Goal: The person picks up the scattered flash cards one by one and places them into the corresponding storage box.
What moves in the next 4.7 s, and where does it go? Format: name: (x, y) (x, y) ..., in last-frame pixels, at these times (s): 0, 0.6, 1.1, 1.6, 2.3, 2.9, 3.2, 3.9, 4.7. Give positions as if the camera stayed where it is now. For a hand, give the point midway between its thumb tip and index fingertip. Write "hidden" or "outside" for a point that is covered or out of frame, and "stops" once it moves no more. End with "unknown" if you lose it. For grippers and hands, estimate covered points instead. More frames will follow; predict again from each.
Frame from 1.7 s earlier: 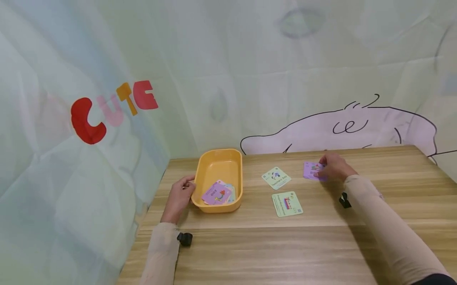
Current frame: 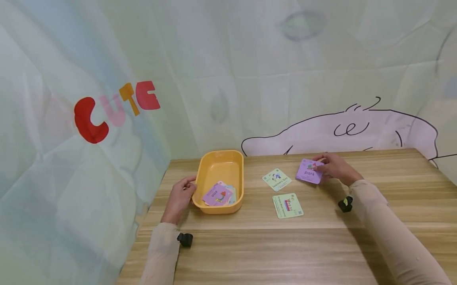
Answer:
purple "park" flash card: (309, 172) (305, 169) (296, 169) (281, 169) (260, 171) (244, 178) (238, 181) (230, 184) (224, 195)
right hand: (303, 165) (298, 163) (289, 163) (276, 163) (255, 164) (239, 171) (232, 174) (224, 177) (225, 178)

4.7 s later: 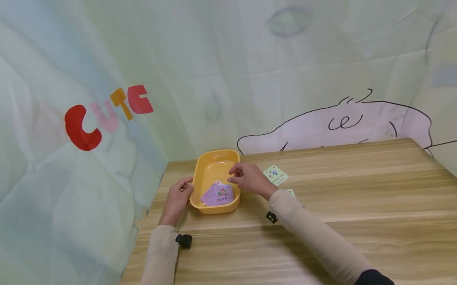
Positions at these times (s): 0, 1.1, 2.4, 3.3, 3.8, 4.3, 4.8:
right hand: (222, 177) (270, 186) (275, 197) (275, 196) (276, 193) (277, 190) (276, 188)

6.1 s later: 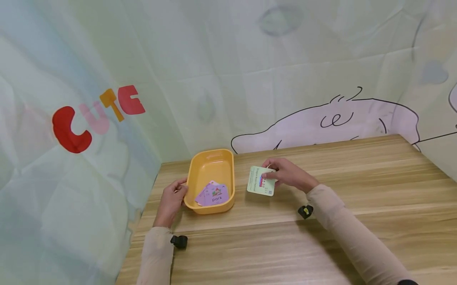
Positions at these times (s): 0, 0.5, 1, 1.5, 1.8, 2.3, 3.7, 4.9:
green flash card with pink building picture: (261, 180) (252, 178) (240, 177) (230, 177) (226, 176) (222, 176) (220, 189) (220, 189)
right hand: (253, 174) (244, 172) (233, 171) (224, 171) (220, 170) (217, 171) (234, 172) (256, 170)

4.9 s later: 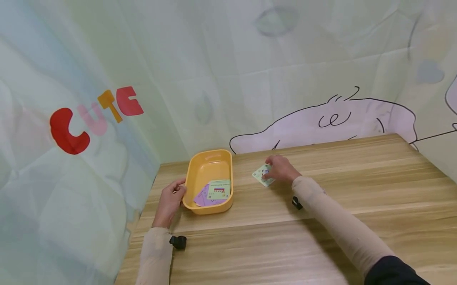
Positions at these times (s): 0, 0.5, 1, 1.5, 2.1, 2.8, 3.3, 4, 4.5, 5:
green flash card with blue figure picture: (265, 175) (265, 174) (265, 173) (265, 172) (267, 172) (269, 176) (269, 175) (260, 174) (252, 174) (241, 176)
right hand: (255, 170) (257, 172) (258, 172) (261, 170) (262, 168) (264, 170) (264, 170) (255, 168) (247, 168) (236, 169)

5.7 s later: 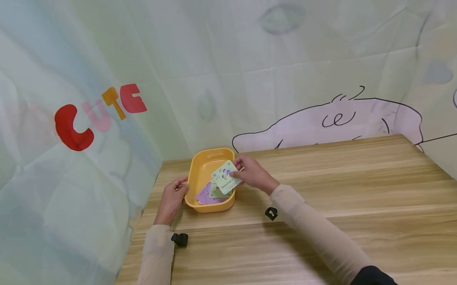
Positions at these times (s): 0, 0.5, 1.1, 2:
green flash card with blue figure picture: (227, 177) (221, 180) (218, 181) (218, 191)
right hand: (223, 171) (218, 173) (216, 176) (215, 179)

